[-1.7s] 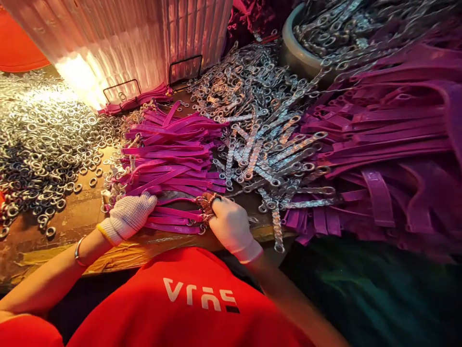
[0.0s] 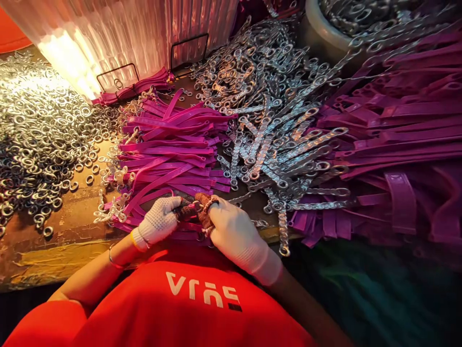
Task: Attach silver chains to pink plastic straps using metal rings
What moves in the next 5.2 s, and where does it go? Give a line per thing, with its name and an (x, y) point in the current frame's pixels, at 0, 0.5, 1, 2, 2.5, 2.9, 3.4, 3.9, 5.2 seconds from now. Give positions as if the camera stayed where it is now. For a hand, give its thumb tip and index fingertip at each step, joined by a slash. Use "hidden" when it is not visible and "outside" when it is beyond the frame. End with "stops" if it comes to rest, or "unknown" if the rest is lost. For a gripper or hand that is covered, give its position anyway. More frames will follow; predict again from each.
bunch of silver chains with pink straps: (202, 231) (199, 233) (214, 235) (205, 236) (210, 238) (212, 232) (212, 230) (201, 236) (214, 227)
pink plastic strap: (150, 189) (154, 194) (166, 221) hidden hidden hidden hidden hidden hidden
pink plastic strap: hidden hidden hidden hidden hidden hidden (151, 172) (150, 179) (165, 201)
left hand: (189, 212)/(190, 218) (182, 224)/(184, 230) (111, 218)/(131, 211) (187, 213)/(185, 219) (203, 221)/(195, 229) unknown
right hand: (214, 218)/(205, 214) (206, 227)/(205, 227) (226, 231)/(225, 232) (212, 217)/(202, 218) (213, 226)/(209, 224) (225, 212)/(219, 214) (224, 207)/(208, 201) (207, 215)/(201, 216) (244, 204)/(237, 205)

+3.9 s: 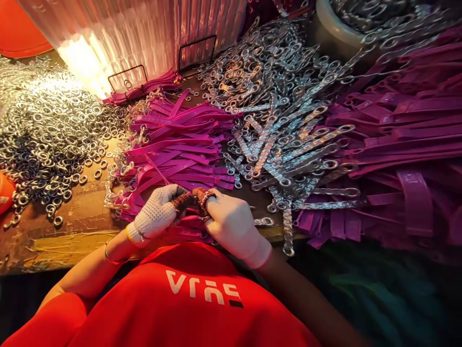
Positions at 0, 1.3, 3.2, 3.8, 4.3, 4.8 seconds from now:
bunch of silver chains with pink straps: (202, 229) (216, 223) (216, 225) (205, 229) (201, 228) (213, 224)
pink plastic strap: (155, 172) (168, 194) hidden hidden hidden hidden
pink plastic strap: hidden hidden (165, 161) (166, 175) (166, 180) (170, 196)
left hand: (192, 196)/(188, 207) (138, 199)/(143, 194) (209, 169)/(204, 173) (196, 213)/(197, 217) (188, 219)/(190, 228) (141, 203)/(147, 195)
right hand: (209, 210)/(203, 210) (247, 201)/(240, 202) (228, 205)/(210, 187) (217, 214)/(208, 215) (209, 224)/(207, 224) (237, 197)/(234, 195)

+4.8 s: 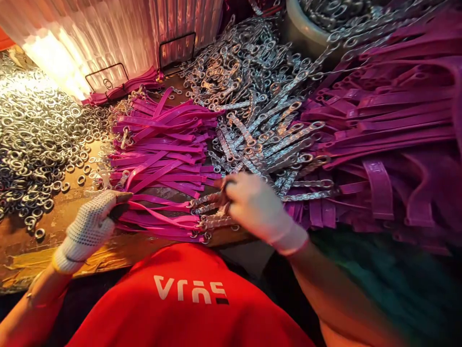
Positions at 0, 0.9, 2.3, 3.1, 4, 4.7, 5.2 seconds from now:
bunch of silver chains with pink straps: (202, 225) (196, 227) (201, 225) (192, 230) (204, 229) (196, 230) (195, 231)
pink plastic strap: hidden hidden hidden (146, 178) (151, 201) hidden hidden
left hand: (127, 210)/(133, 201) (181, 208)/(187, 205) unknown
right hand: (223, 197)/(220, 194) (208, 183)/(196, 170) (216, 206)/(196, 188) (199, 217)/(189, 213) (217, 217)/(215, 213) (194, 214)/(184, 198) (195, 219)/(172, 202)

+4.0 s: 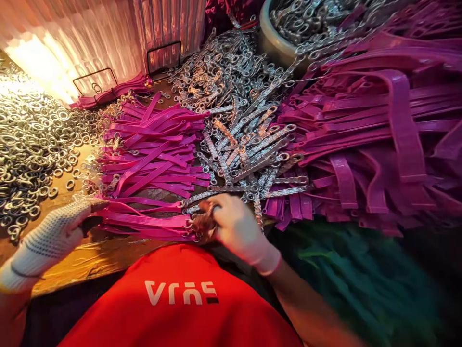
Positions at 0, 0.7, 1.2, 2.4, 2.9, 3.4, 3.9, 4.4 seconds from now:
bunch of silver chains with pink straps: (195, 227) (187, 228) (186, 229) (192, 221) (185, 231) (185, 232) (184, 229) (194, 223)
pink plastic strap: hidden hidden hidden hidden (120, 202) (127, 197) (136, 199) (144, 208)
right hand: (207, 215)/(205, 211) (185, 212)/(174, 198) (186, 217)/(163, 202) (205, 208)/(196, 207) (191, 210)/(185, 211) (193, 218)/(182, 215) (195, 229)/(195, 227) (227, 202)/(222, 204)

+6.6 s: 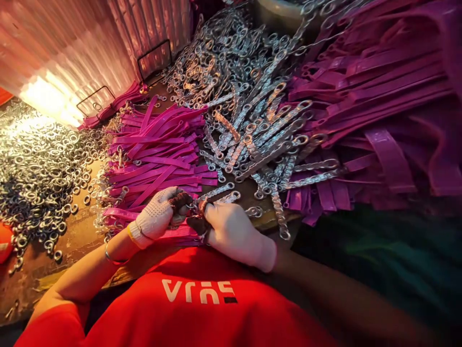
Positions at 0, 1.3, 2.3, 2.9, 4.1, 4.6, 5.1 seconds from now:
bunch of silver chains with pink straps: (199, 229) (189, 229) (188, 229) (208, 232) (189, 232) (199, 235) (198, 238)
pink plastic strap: (141, 200) (133, 211) (139, 212) (178, 212) hidden hidden hidden
left hand: (189, 197)/(186, 204) (178, 218)/(179, 220) (178, 221)/(180, 225) (156, 212)/(160, 207) (159, 186)/(178, 190) (171, 206)/(172, 192) (178, 213)/(181, 209)
right hand: (204, 219)/(206, 221) (193, 218)/(194, 220) (197, 220)/(196, 217) (231, 220)/(225, 213) (194, 223)/(175, 209) (187, 205)/(181, 192) (189, 216)/(175, 199)

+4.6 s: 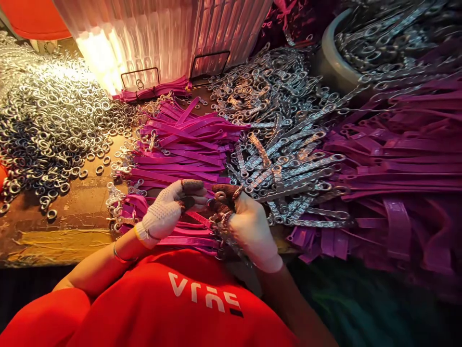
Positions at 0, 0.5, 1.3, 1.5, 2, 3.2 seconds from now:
bunch of silver chains with pink straps: (217, 235) (217, 238) (203, 233) (201, 228) (217, 227) (196, 227)
left hand: (200, 200)/(202, 187) (207, 209)/(205, 206) (193, 222)/(194, 224) (198, 216)/(198, 218) (214, 196)/(210, 202) (189, 217)/(194, 218)
right hand: (213, 204)/(209, 190) (212, 215)/(202, 195) (209, 231)/(207, 227) (209, 228)/(210, 225) (230, 221)/(221, 220) (209, 214)/(206, 218)

